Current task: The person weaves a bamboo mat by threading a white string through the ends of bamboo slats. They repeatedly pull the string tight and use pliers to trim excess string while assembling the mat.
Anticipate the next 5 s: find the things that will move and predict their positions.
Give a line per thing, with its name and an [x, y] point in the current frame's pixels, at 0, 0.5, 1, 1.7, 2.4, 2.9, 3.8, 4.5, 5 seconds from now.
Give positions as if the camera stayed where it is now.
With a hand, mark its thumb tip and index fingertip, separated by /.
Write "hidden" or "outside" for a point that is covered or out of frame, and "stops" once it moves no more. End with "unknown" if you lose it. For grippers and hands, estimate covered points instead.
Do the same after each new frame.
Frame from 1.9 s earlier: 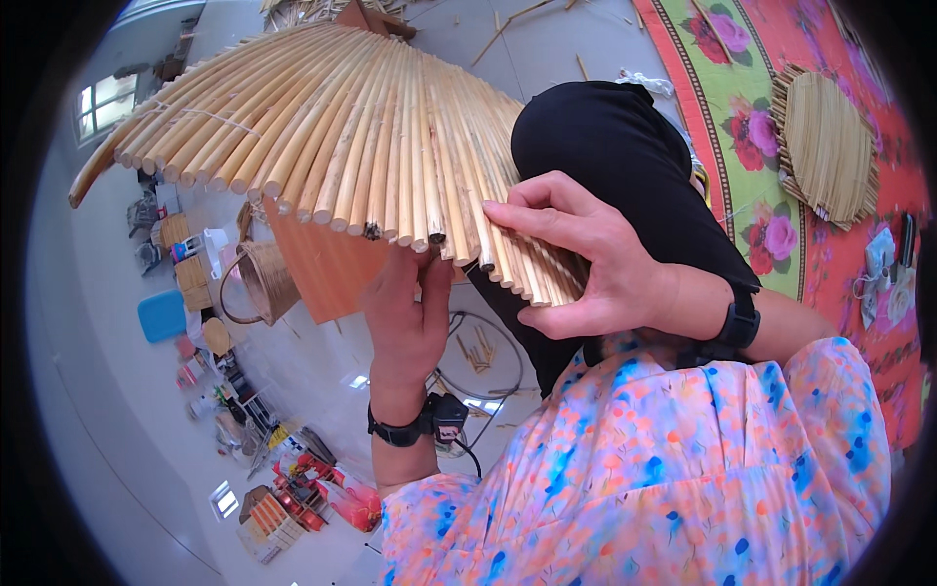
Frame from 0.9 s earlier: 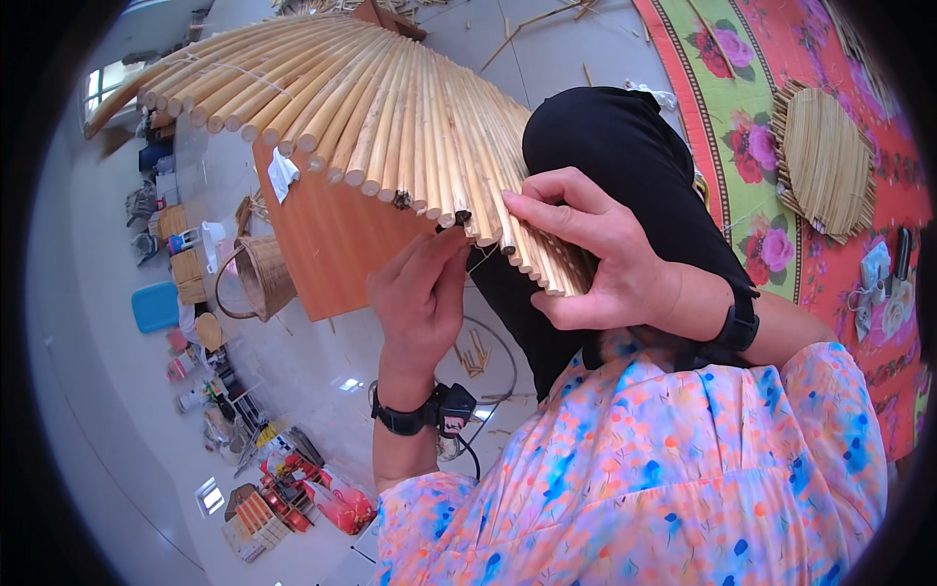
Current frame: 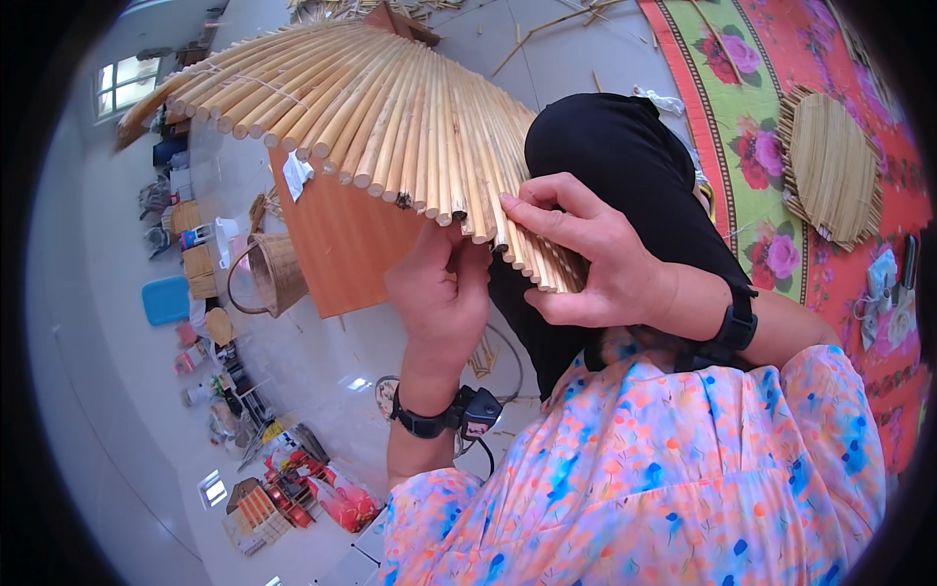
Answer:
bamboo slat mat: [403, 117] [397, 113] [387, 149] [230, 306] [382, 112] outside [655, 85] [576, 130] [557, 98]
dark metal pliers: hidden hidden hidden hidden [403, 445] [403, 445] [417, 386] [440, 298] [517, 169]
white string: hidden hidden [459, 279] [417, 354] hidden hidden hidden hidden hidden
left hand: [474, 234]/[471, 218] [479, 229]/[435, 184] [376, 186]/[349, 146] [308, 418]/[285, 387] [432, 279]/[426, 228] [448, 323]/[440, 293] [427, 384]/[427, 389] [492, 251]/[505, 238] [588, 167]/[581, 165]
right hand: [541, 288]/[503, 201] [540, 289]/[503, 203] [516, 282]/[466, 219] [391, 304]/[322, 343] [538, 130]/[532, 122] unknown

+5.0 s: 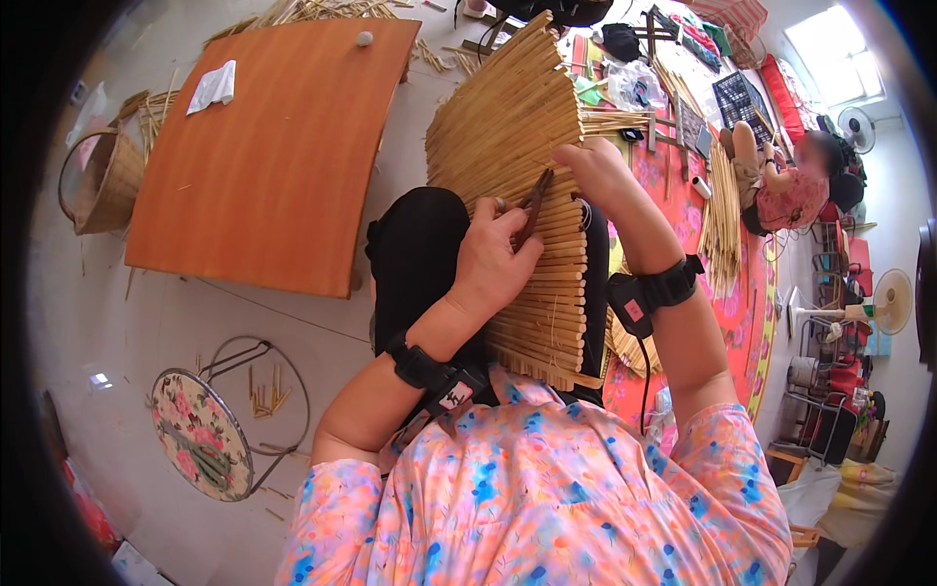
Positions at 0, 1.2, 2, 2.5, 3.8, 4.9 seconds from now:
bamboo slat mat: [520, 183] [519, 193] [543, 187] [549, 177] [589, 171] [598, 132]
dark metal pliers: [533, 205] [422, 185] [276, 231] [279, 241] stops
white string: hidden [485, 152] [542, 191] [536, 229] [384, 261] [427, 299]
left hand: [534, 237]/[525, 234] [426, 225]/[421, 218] [289, 241]/[276, 238] [412, 207]/[401, 187] [133, 322]/[123, 334] [432, 257]/[434, 218]
right hand: [557, 155]/[559, 162] [550, 153]/[566, 170] [599, 151]/[606, 178] [594, 213]/[590, 220] [524, 248]/[548, 220] [495, 264]/[528, 215]

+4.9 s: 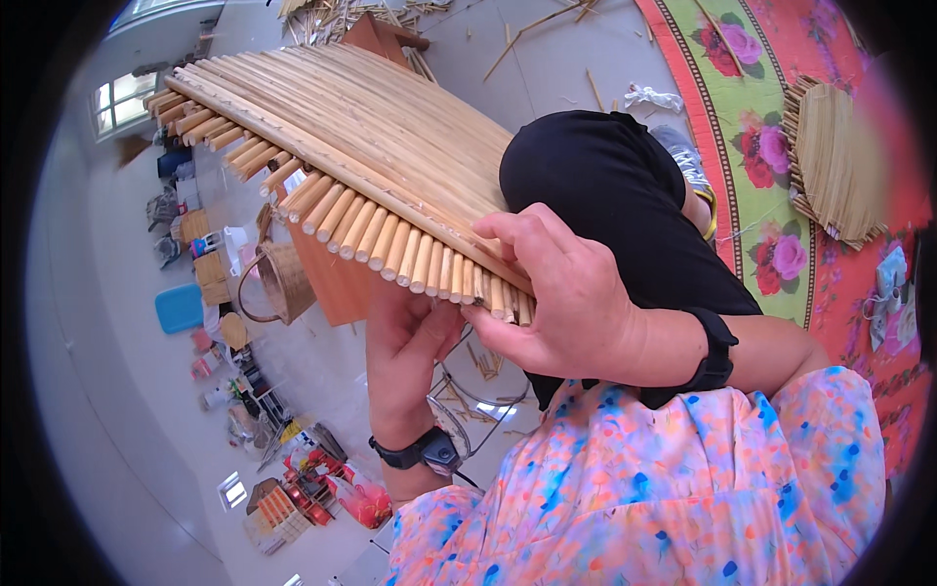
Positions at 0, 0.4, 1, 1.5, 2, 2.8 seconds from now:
bamboo slat mat: [373, 154] [351, 180] [386, 228] [387, 226] [401, 196] [316, 401]
white string: [457, 346] [450, 287] [492, 265] [466, 254] [440, 243] [366, 385]
left hand: [445, 306]/[438, 259] [432, 310]/[430, 280] [486, 285]/[498, 282] [425, 285]/[467, 289] [420, 270]/[443, 246] [251, 419]/[244, 351]
right hand: [476, 310]/[483, 231] [489, 292]/[489, 226] [528, 265]/[528, 219] [515, 243]/[525, 233] [551, 230]/[555, 203] [459, 376]/[436, 350]

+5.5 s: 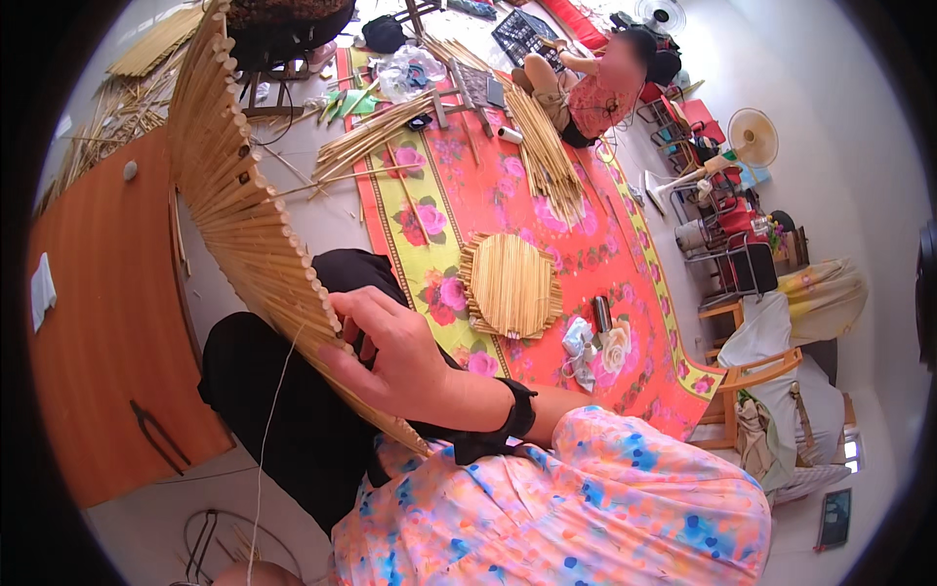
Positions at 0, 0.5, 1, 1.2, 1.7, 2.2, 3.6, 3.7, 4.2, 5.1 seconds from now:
bamboo slat mat: [249, 234] [263, 243] [270, 239] [266, 239] [270, 244] [244, 258] [250, 302] stops
white string: hidden hidden [283, 443] [294, 447] [292, 448] [278, 488] [306, 330] stops
right hand: [327, 349]/[325, 305] [318, 355]/[317, 309] [320, 356]/[316, 309] [322, 352]/[315, 304] [322, 354]/[315, 306] [326, 352]/[320, 308] [350, 323]/[353, 312] [351, 323]/[353, 311] [350, 325]/[352, 314] [349, 326]/[361, 321]

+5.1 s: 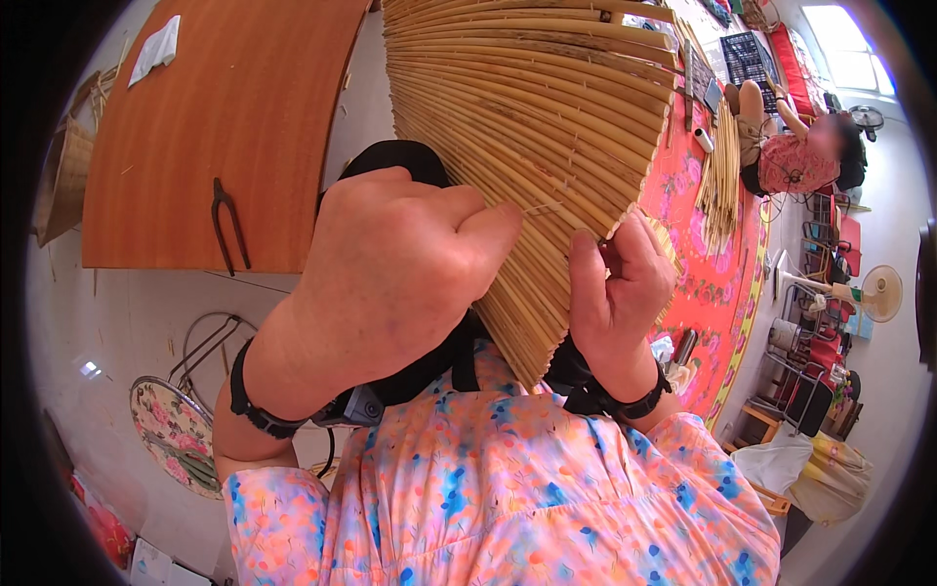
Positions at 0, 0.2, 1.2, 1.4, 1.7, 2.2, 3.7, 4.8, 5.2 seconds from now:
bamboo slat mat: [534, 139] [535, 139] [524, 114] [521, 122] [531, 96] [537, 62] [526, 62] [525, 65] [462, 82]
white string: [542, 209] [542, 209] [497, 227] [471, 266] [455, 290] [441, 281] [464, 273] hidden hidden
left hand: [475, 235]/[501, 214] [473, 235]/[500, 215] [469, 227]/[495, 212] [453, 216]/[480, 202] [425, 212]/[446, 199] [408, 206]/[423, 197] [436, 202]/[452, 185] [516, 13]/outside [317, 164]/[293, 12]
right hand: [574, 230]/[588, 233] [573, 229]/[587, 232] [545, 242]/[562, 204] [528, 265]/[557, 205] [518, 280]/[551, 216] [517, 285]/[544, 219] [504, 292]/[537, 206] [498, 274]/[532, 194] [431, 350]/[450, 279]

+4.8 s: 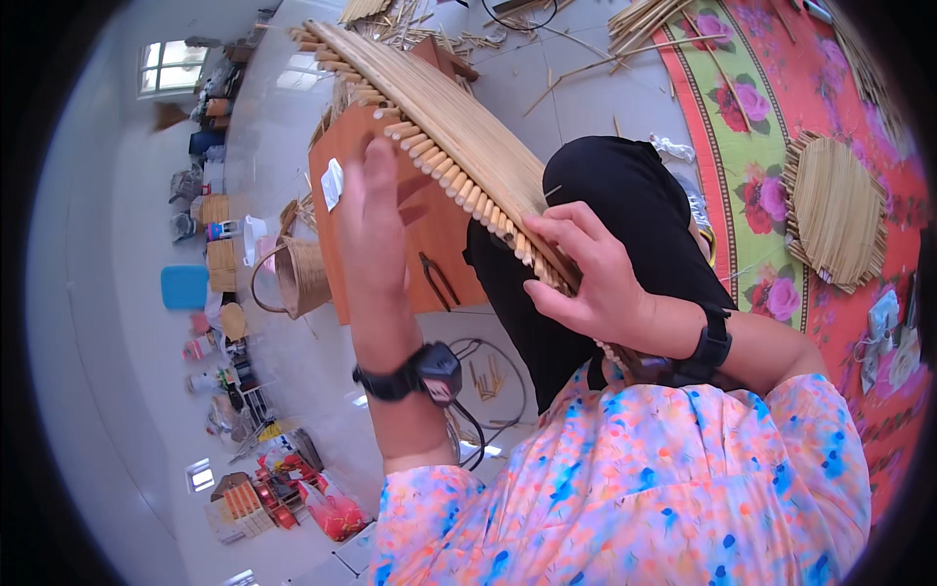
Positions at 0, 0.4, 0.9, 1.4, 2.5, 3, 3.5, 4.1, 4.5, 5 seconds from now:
bamboo slat mat: [461, 146] [401, 217] [330, 261] [438, 146] [520, 148] [650, 36] [612, 79] [514, 136] [509, 146] [503, 151]
dark metal pliers: [436, 277] [436, 277] [436, 277] [436, 277] [436, 277] [435, 271] [404, 317] [542, 249] [558, 237] [559, 233]
white string: hidden hidden [473, 348] hidden hidden hidden [733, 253] hidden hidden hidden
left hand: [401, 155]/[404, 138] [365, 283]/[336, 232] [351, 347]/[330, 312] [461, 271]/[452, 228] [456, 299]/[450, 300] [449, 263]/[447, 271] [403, 301]/[412, 291] [586, 268]/[576, 264] [602, 260]/[585, 246] [604, 257]/[586, 236]
right hand: [542, 284]/[530, 220] [506, 346]/[461, 304] [474, 308]/[428, 313] [570, 148]/[571, 130] [658, 129]/[662, 112] unknown

